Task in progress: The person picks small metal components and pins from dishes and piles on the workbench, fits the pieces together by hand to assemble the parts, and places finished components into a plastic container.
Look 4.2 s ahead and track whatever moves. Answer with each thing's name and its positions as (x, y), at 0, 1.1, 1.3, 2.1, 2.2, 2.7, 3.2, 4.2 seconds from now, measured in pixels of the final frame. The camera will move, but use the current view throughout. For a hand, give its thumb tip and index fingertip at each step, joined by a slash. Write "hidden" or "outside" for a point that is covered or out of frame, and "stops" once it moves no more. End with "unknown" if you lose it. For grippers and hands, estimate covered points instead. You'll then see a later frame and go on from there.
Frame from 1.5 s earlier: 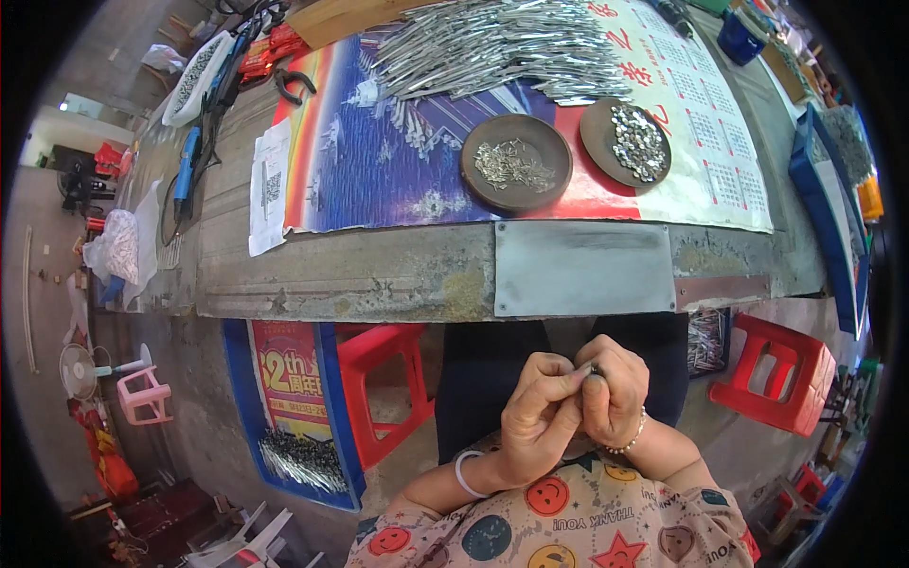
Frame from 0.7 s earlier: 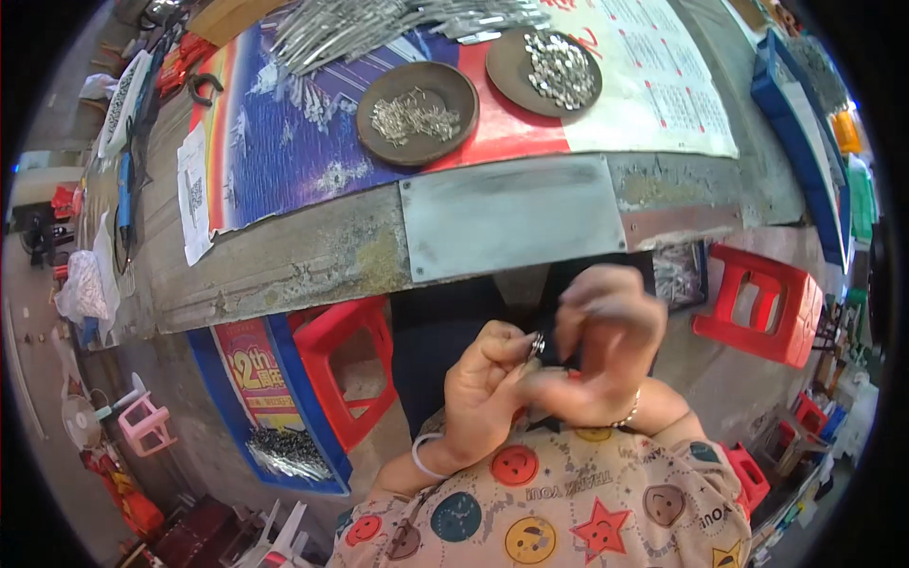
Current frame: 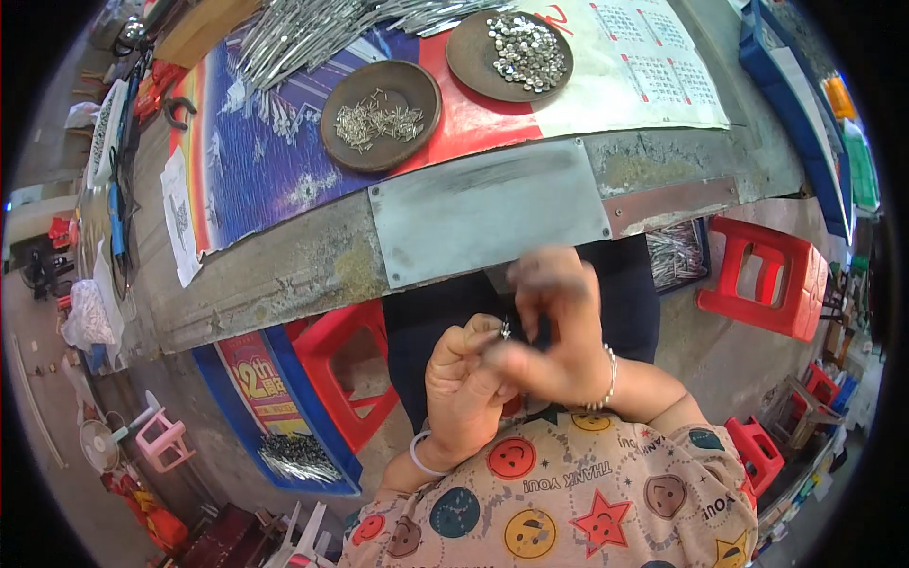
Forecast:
slim metal tweezer-like piece: (503, 332) (513, 217) (537, 179) (474, 198) (458, 201) (519, 184) (482, 268) (487, 324)
left hand: (503, 359)/(490, 341) (485, 247)/(505, 213) (510, 198)/(533, 171) (438, 218)/(469, 193) (423, 225)/(458, 200) (482, 207)/(511, 181) (472, 301)/(479, 253) (487, 353)/(477, 317)
right hand: (482, 363)/(522, 281) (620, 166)/(620, 174) (618, 174)/(619, 176) (613, 178)/(616, 180) (609, 184)/(617, 182) (603, 176)/(613, 177) (593, 230)/(597, 230) (468, 334)/(493, 325)

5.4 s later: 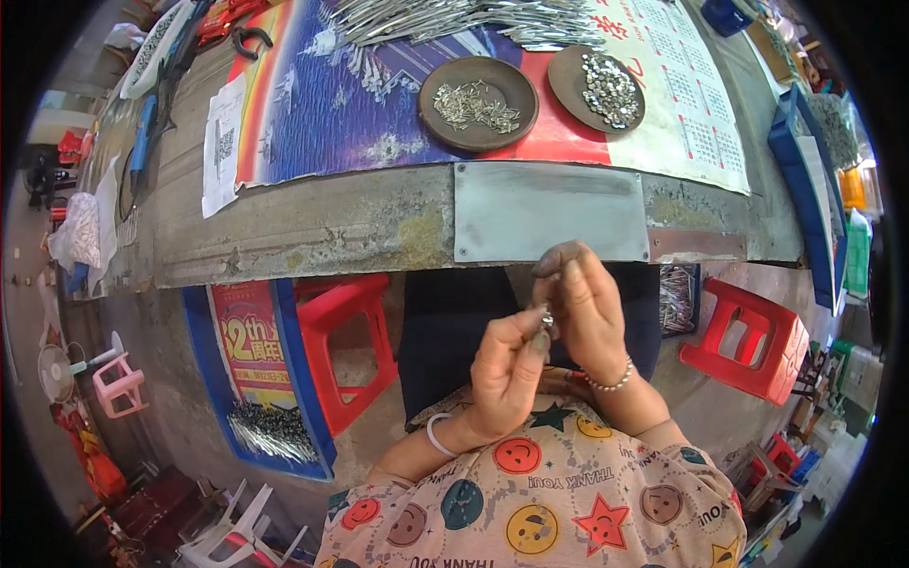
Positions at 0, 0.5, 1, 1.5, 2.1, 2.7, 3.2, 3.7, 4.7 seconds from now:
slim metal tweezer-like piece: (545, 321) (531, 309) (530, 312) (533, 320) (516, 313) (516, 301) (530, 317) (546, 304) (280, 455)
left hand: (534, 345)/(535, 310) (523, 340)/(521, 315) (524, 338)/(520, 307) (524, 344)/(524, 315) (510, 341)/(507, 315) (514, 333)/(508, 289) (527, 332)/(523, 296) (526, 348)/(520, 302) (280, 446)/(271, 438)
right hand: (562, 265)/(539, 275) (525, 311)/(540, 313) (526, 312)/(536, 306) (535, 303)/(538, 310) (512, 321)/(522, 314) (518, 315)/(525, 305) (543, 296)/(537, 283) (566, 293)/(556, 279) (448, 379)/(468, 361)

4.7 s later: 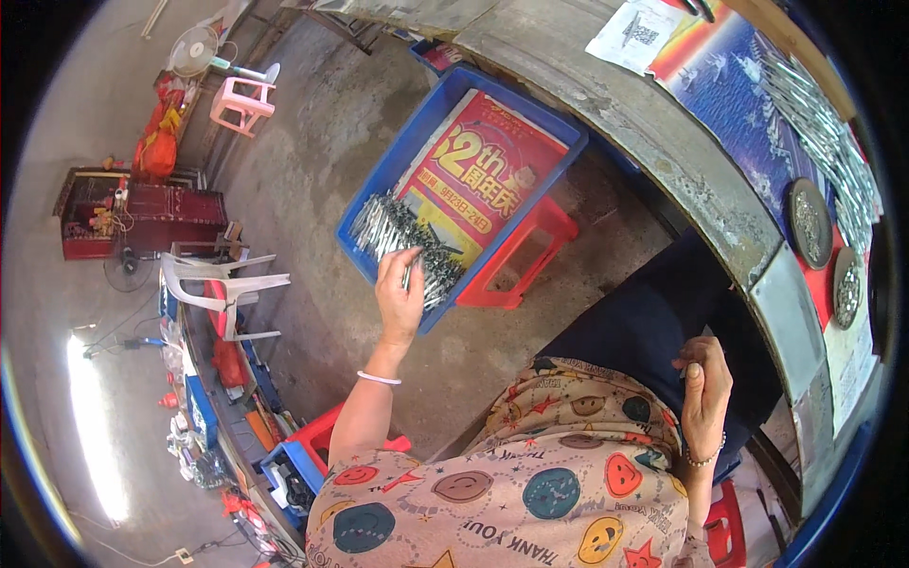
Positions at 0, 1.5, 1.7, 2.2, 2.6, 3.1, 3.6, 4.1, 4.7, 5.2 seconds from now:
slim metal tweezer-like piece: hidden (782, 128) (774, 119) (746, 288) (711, 369) (714, 385) (728, 383) (740, 396) (741, 408) (737, 411)
tiny metal pin: hidden hidden hidden hidden hidden hidden (826, 228) (806, 364) (768, 399) (758, 402)
left hand: (416, 266)/(418, 251) (777, 127)/(780, 120) (770, 120)/(770, 117) (742, 284)/(746, 279) (706, 361)/(704, 366) (709, 380)/(713, 377) (725, 388)/(730, 380) (734, 394)/(741, 391) (736, 403)/(744, 392) (731, 406)/(738, 389)
right hand: (697, 358)/(688, 359) (793, 370)/(803, 374) (795, 369)/(803, 374) (812, 342)/(826, 336) (808, 245)/(811, 236) (817, 229)/(820, 229) (825, 241)/(831, 240) (806, 373)/(811, 365) (772, 399)/(776, 387) (760, 402)/(765, 388)

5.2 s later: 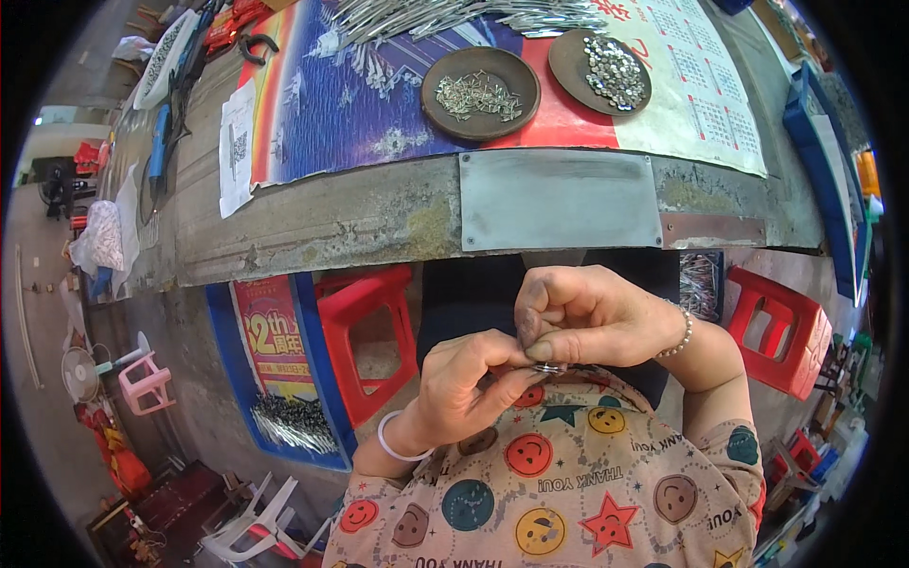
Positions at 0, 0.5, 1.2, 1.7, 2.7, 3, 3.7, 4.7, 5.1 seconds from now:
slim metal tweezer-like piece: (545, 369) (509, 356) (502, 323) (498, 336) (507, 322) (499, 320) (500, 317) (485, 309) (494, 310)
small shiny metal disc: hidden hidden hidden (621, 111) (553, 265) (522, 323) (524, 319) (514, 320) (513, 319)
left hand: (535, 370)/(521, 356) (527, 365)/(516, 354) (493, 327)/(501, 311) (494, 340)/(499, 323) (506, 333)/(512, 310) (494, 328)/(497, 305) (499, 326)/(501, 306) (485, 319)/(490, 292) (488, 319)/(493, 294)
right hand: (541, 359)/(534, 340) (547, 379)/(535, 357) (558, 289)/(547, 245) (630, 125)/(627, 107) (565, 307)/(567, 292) (541, 338)/(543, 322) (532, 326)/(537, 305) (523, 326)/(534, 316) (519, 327)/(531, 317)

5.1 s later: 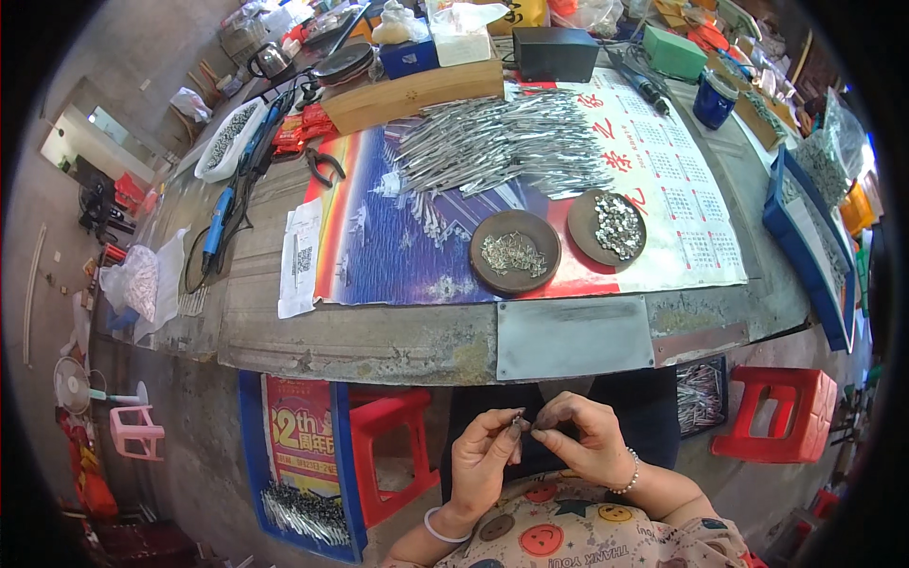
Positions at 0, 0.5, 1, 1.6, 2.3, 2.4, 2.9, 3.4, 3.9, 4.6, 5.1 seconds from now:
slim metal tweezer-like piece: (517, 423) (517, 426) (515, 428) (534, 432) (584, 441) (584, 429) (595, 419) (606, 425) (599, 424) (586, 429) (596, 426)
small shiny metal disc: (533, 429) (520, 434) (513, 435) hidden hidden hidden hidden hidden hidden hidden hidden
left hand: (513, 430)/(517, 411) (510, 440)/(516, 416) (512, 445)/(516, 417) (528, 452)/(529, 427) (581, 454)/(592, 439) (584, 446)/(589, 431) (592, 442)/(594, 430) (595, 448)/(606, 430) (597, 449)/(604, 425) (585, 450)/(582, 433) (590, 445)/(593, 426)
right hand: (538, 435)/(547, 427) (526, 441)/(535, 432) (518, 440)/(525, 432) (538, 449)/(548, 440) (593, 450)/(593, 437) (591, 443)/(593, 432) (599, 422)/(605, 420) (617, 411)/(621, 412) (595, 423)/(646, 362) (590, 416)/(603, 415) (582, 436)/(606, 430)

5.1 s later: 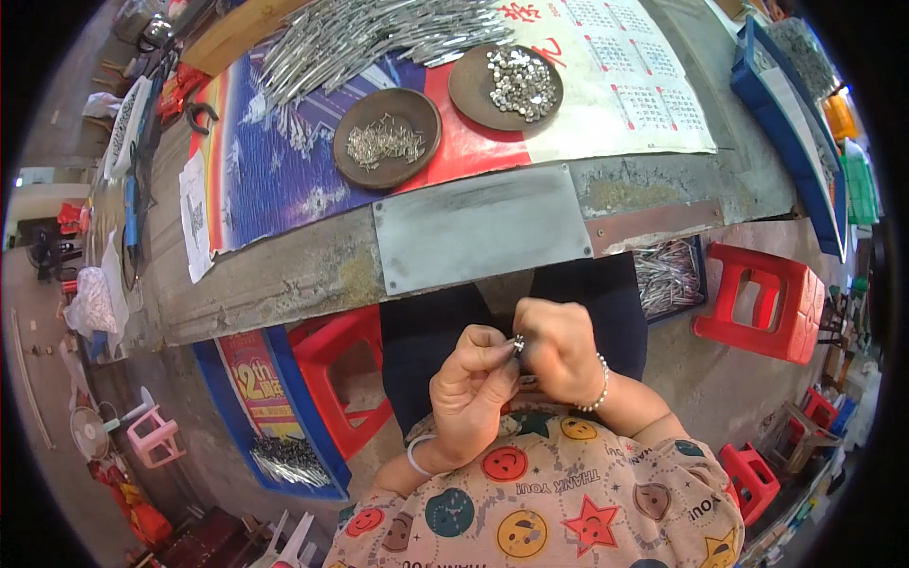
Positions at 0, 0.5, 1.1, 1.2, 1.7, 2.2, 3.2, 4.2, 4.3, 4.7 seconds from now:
slim metal tweezer-like piece: (516, 345) (566, 344) (532, 350) (530, 348) (514, 354) (499, 359) (497, 360) (519, 325) (512, 328) (507, 334)
left hand: (512, 368)/(509, 347) (494, 496)/(484, 443) (429, 514)/(480, 520) (414, 515)/(452, 508) (558, 402)/(575, 376) (536, 392)/(553, 360) (450, 320)/(463, 294) (512, 339)/(522, 314) (506, 341)/(511, 312) (498, 350)/(506, 321)
right hand: (498, 360)/(534, 346) (579, 318)/(580, 344) (541, 319)/(558, 341) (537, 318)/(551, 339) (515, 343)/(528, 343) (485, 355)/(520, 352) (489, 343)/(519, 347) (552, 264)/(542, 308) (493, 350)/(520, 318) (539, 292)/(534, 326)

